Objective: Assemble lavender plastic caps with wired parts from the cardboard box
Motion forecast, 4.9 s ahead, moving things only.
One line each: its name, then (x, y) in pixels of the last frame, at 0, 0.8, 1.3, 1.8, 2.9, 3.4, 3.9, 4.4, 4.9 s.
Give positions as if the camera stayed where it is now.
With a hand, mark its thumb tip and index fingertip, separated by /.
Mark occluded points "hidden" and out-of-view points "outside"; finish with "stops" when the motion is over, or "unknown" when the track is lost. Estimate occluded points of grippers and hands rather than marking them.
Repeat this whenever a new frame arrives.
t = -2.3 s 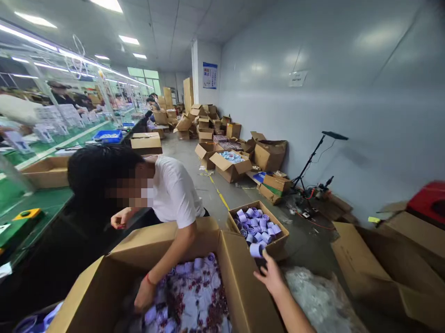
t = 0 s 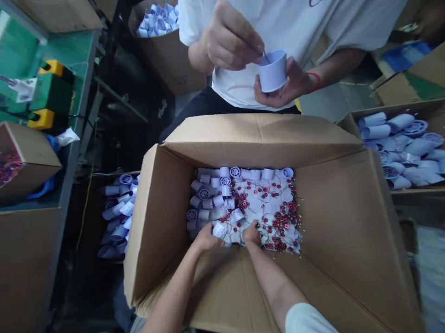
lavender plastic cap: (220, 229) (226, 271) (256, 294) hidden hidden hidden hidden hidden hidden
red wired part: hidden (242, 229) (271, 246) outside hidden hidden hidden hidden hidden
left hand: (221, 243)/(216, 230) (231, 289)/(224, 270) outside/(255, 273) unknown
right hand: (250, 230)/(252, 224) (238, 225)/(239, 225) (254, 256)/(249, 250) unknown

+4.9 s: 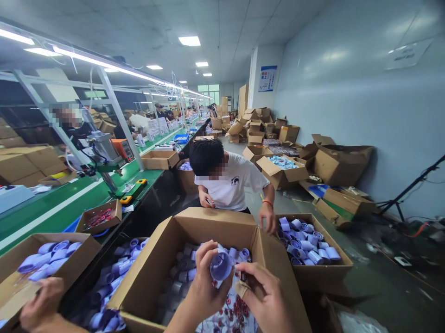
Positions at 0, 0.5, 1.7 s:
lavender plastic cap: (220, 266) (233, 274) (236, 277)
left hand: (224, 273)/(218, 253) (231, 272)/(229, 260) (238, 270)/(238, 263)
right hand: (235, 286)/(232, 272) (237, 284)/(235, 265) (235, 273)/(230, 254)

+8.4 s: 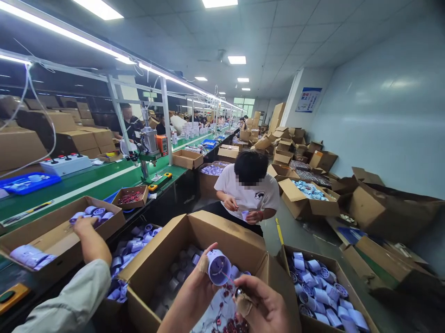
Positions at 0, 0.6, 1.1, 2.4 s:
lavender plastic cap: (218, 267) (218, 260) (227, 265) (232, 272)
red wired part: (239, 292) (238, 275) (236, 276) (237, 283)
left hand: (206, 256)/(216, 246) (205, 252)/(214, 240) (214, 262)/(220, 246) (227, 260)/(239, 257)
right hand: (235, 298)/(231, 285) (236, 278)/(235, 271) (232, 277)/(232, 273) (240, 287)/(232, 276)

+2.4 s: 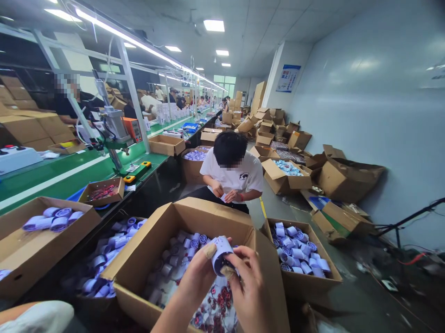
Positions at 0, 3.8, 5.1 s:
lavender plastic cap: (222, 255) (225, 283) hidden
left hand: (216, 245)/(227, 240) (212, 263)/(215, 262) (177, 271)/(176, 268)
right hand: (230, 267)/(222, 258) (226, 276)/(227, 271) (200, 313)/(195, 313)

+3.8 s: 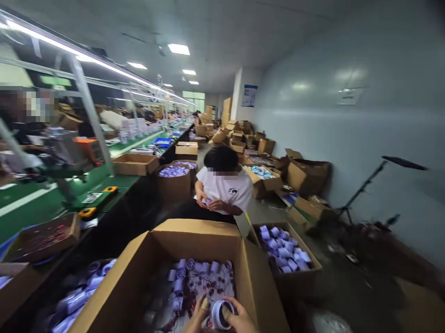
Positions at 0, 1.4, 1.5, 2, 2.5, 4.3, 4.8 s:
lavender plastic cap: hidden hidden hidden (164, 313) (181, 302) (219, 275) (215, 270)
red wired part: hidden hidden hidden (195, 323) (200, 282) (244, 286) (244, 291)
left hand: (205, 295)/(207, 292) (162, 318)/(160, 314) (160, 322)/(158, 315) (164, 313)/(166, 311) (180, 296)/(192, 275) (213, 266)/(217, 266) (209, 265)/(208, 251)
right hand: (222, 306)/(222, 298) outside outside (191, 323)/(191, 322) (197, 280)/(200, 284) (242, 294)/(238, 283) unknown

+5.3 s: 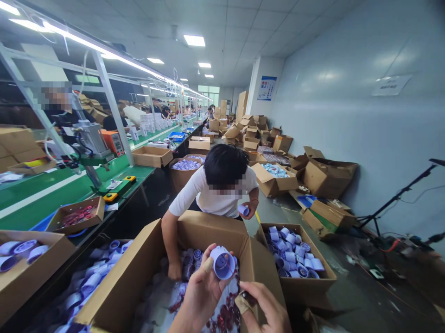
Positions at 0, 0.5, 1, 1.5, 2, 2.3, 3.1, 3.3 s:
lavender plastic cap: (223, 264) (224, 266) (227, 272) (233, 273) (237, 273) (239, 278) (240, 274) (240, 273)
red wired part: (245, 295) (239, 297) (247, 280) (246, 278) (248, 288) (242, 291) hidden hidden
left hand: (214, 260)/(214, 244) (213, 262)/(214, 247) (218, 263)/(222, 250) (226, 267)/(233, 256) (228, 266)/(238, 259) (230, 276)/(240, 262) (231, 271)/(241, 259) (232, 270)/(242, 259)
right hand: (240, 300)/(237, 289) (234, 301)/(231, 292) (258, 287)/(243, 271) (250, 283)/(242, 274) (252, 296)/(247, 287) (248, 288)/(243, 287) (251, 288)/(243, 278) (254, 286)/(246, 286)

